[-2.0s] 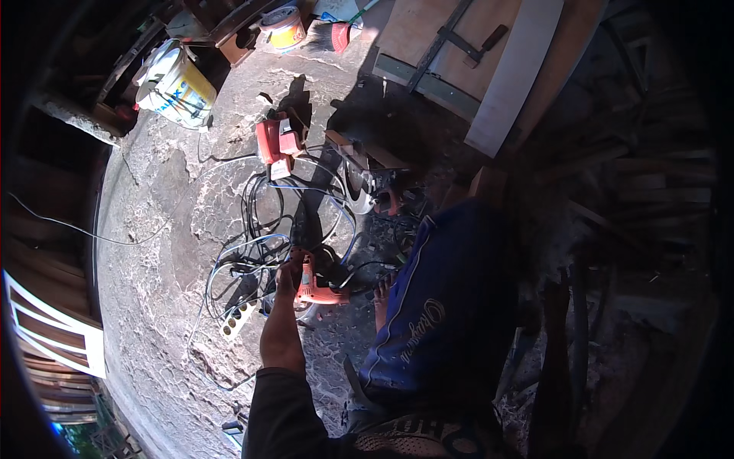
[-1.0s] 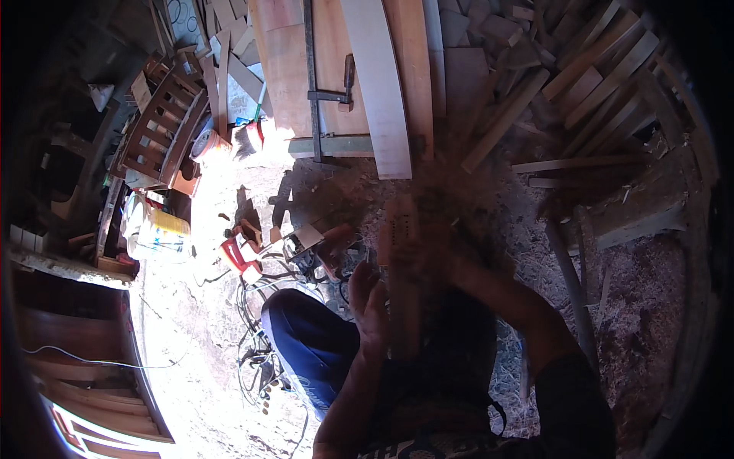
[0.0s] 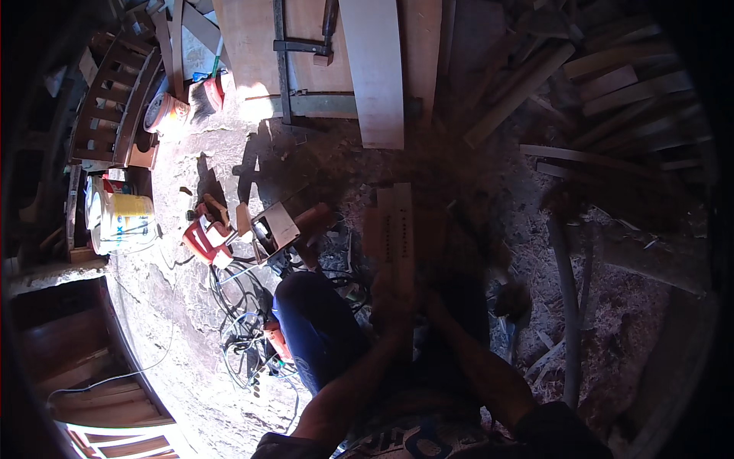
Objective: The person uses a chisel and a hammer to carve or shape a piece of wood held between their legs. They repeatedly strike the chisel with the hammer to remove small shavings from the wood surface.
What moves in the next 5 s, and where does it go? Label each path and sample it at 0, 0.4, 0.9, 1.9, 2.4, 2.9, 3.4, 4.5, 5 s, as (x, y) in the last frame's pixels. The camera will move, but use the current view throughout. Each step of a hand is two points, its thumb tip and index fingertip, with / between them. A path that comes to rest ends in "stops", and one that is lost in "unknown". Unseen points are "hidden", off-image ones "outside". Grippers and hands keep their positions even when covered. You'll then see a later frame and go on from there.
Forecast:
marked wooden beam: (396, 252) (398, 242) (396, 255) (380, 316) stops
chisel with mushroomed wooden handle: (473, 235) (473, 235) (473, 235) (435, 229) (333, 164) (376, 180) (388, 192) (381, 187) (396, 193)
steel-headed hammer with wooden handle: (512, 308) (512, 308) (513, 297) (484, 285) (489, 288) (482, 283) (477, 281) (474, 279) (484, 298)
left hand: (419, 288)/(380, 274) (426, 284)/(389, 272) (415, 278)/(389, 262) (433, 305)/(434, 258) (320, 205)/(296, 170) (395, 218)/(390, 212) (412, 229)/(412, 216) (396, 216)/(399, 218) (419, 238)/(418, 229)
right hand: (415, 289)/(407, 288) (414, 274)/(413, 266) (509, 314)/(523, 311) (463, 299)/(486, 269) (473, 309)/(482, 291) (472, 298)/(471, 291) (465, 287)/(463, 289) (464, 285)/(463, 292) (460, 308)/(485, 266)

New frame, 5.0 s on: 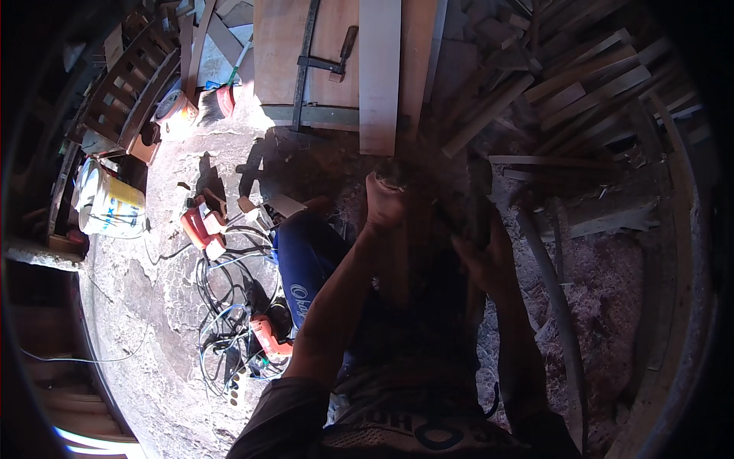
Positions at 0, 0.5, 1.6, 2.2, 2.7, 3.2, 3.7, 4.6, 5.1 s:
chisel with mushroomed wooden handle: (392, 179) (394, 187) (397, 162) (391, 165) (387, 162) (392, 162) (391, 151) (391, 148) (428, 185)
steel-headed hammer with wooden handle: (478, 212) (445, 146) (491, 234) (487, 241) (478, 239) (449, 146) (409, 133) (405, 134) (496, 161)
left hand: (422, 182)/(420, 177) (423, 189)/(422, 173) (427, 171)/(426, 167) (418, 164)/(416, 162) (415, 160)/(413, 160) (413, 161)/(413, 159) (414, 146)/(413, 148) (412, 143)/(414, 142) (443, 182)/(440, 171)
right hand: (459, 239)/(473, 202) (468, 195)/(479, 126) (482, 266)/(481, 253) (472, 276)/(476, 252) (462, 276)/(470, 250) (463, 198)/(468, 142) (450, 169)/(444, 124) (446, 149)/(435, 125) (484, 207)/(495, 165)

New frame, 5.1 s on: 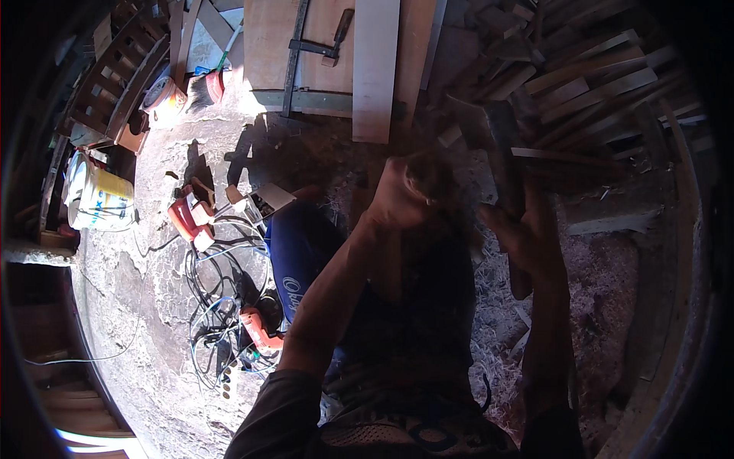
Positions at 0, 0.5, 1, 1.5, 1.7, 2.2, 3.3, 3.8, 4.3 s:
chisel with mushroomed wooden handle: (424, 180) (389, 149) (387, 148) (388, 150) (391, 149) (391, 154) (394, 153) (391, 151) (386, 137)
steel-headed hammer with wooden handle: (500, 158) (493, 173) (485, 186) (478, 169) (445, 153) (407, 142) (412, 136) (406, 132) (401, 124)
left hand: (441, 177)/(438, 165) (415, 149)/(413, 148) (414, 142)/(413, 142) (411, 151)/(409, 153) (414, 149)/(412, 147) (415, 134)/(416, 130) (422, 139)/(423, 134) (421, 145)/(421, 141) (413, 135)/(412, 132)
right hand: (484, 207)/(498, 162) (478, 223)/(488, 184) (475, 227)/(487, 186) (462, 225)/(470, 178) (452, 207)/(461, 152) (443, 183)/(437, 137) (448, 161)/(442, 135) (449, 155)/(439, 124) (443, 145)/(434, 119)

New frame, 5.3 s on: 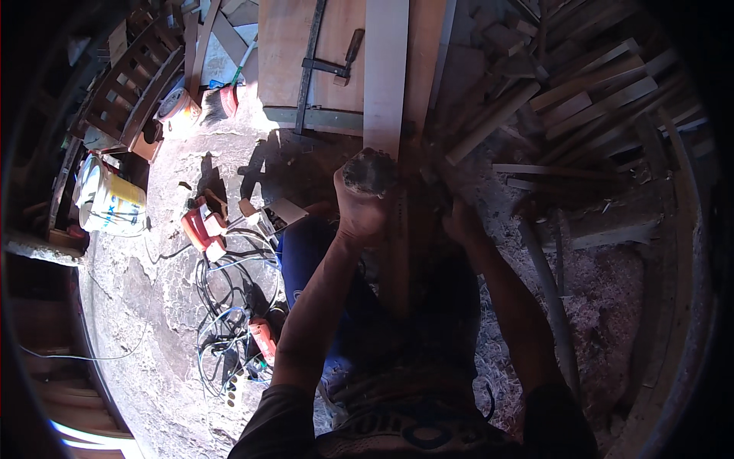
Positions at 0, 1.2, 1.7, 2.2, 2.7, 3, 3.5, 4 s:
chisel with mushroomed wooden handle: (370, 177) (395, 204) (405, 204) (399, 181) (418, 130) (399, 170) (401, 173) (381, 172)
steel-headed hammer with wooden handle: (439, 195) (475, 171) (710, 241) (462, 225) (439, 249) stops
left hand: (405, 174)/(398, 170) (425, 209)/(422, 196) (426, 214)/(426, 198) (426, 189)/(426, 181) (469, 152)/(462, 143) (431, 174)/(425, 168) (429, 179)/(424, 172) (408, 171)/(408, 170)
right hand: (445, 219)/(447, 202) (463, 238)/(487, 176) unknown

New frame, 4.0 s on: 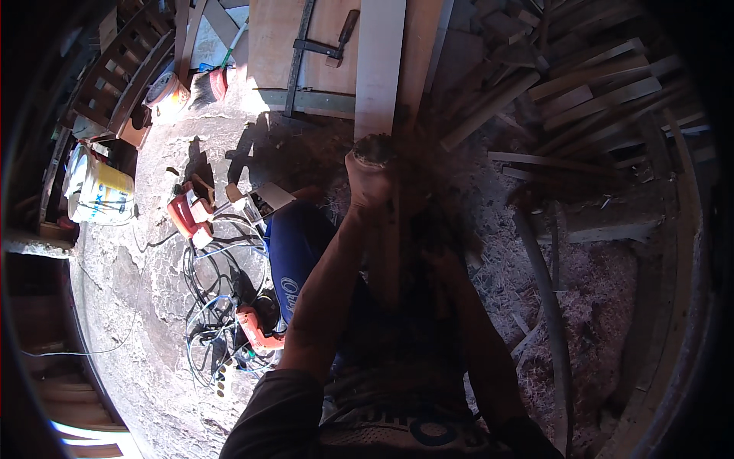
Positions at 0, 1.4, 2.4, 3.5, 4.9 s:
chisel with mushroomed wooden handle: (374, 155) (383, 164) (394, 149) (385, 127) (389, 165)
steel-headed hammer with wooden handle: (431, 239) (407, 149) (410, 133) (401, 70) (444, 161)
left hand: (403, 154)/(402, 153) (414, 143)/(416, 133) (419, 137)/(419, 127) (414, 131)/(415, 130) (415, 163)/(416, 157)
right hand: (422, 253)/(426, 247) (444, 194)/(441, 144) (451, 164)/(444, 124) (449, 123)/(443, 85) (453, 199)/(457, 168)

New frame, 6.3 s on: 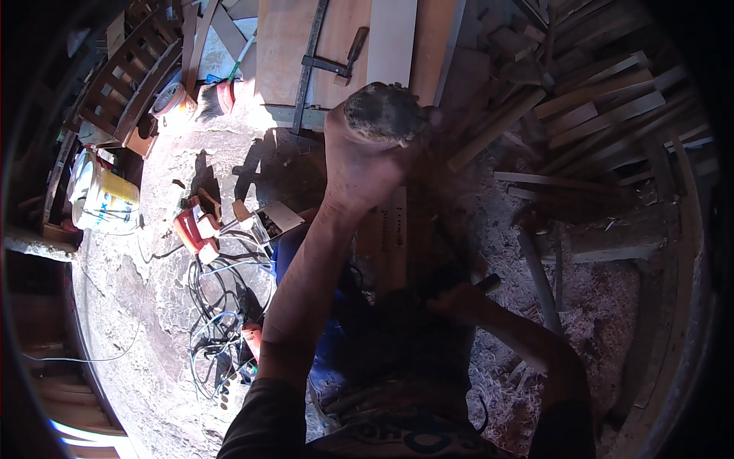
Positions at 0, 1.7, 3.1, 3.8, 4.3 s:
chisel with mushroomed wooden handle: (382, 117) (410, 217) (412, 230) (406, 180) (400, 177)
steel-headed hammer with wooden handle: (450, 287) (464, 257) (468, 273) (452, 280) (450, 282)
left hand: (436, 125)/(423, 123) (435, 221)/(435, 206) (432, 221)/(432, 206) (434, 185)/(431, 179) (428, 180)/(427, 178)
right hand: (446, 306)/(440, 302) (455, 284)/(467, 256) (454, 306)/(471, 281) (451, 310)/(461, 288) (450, 310)/(460, 290)

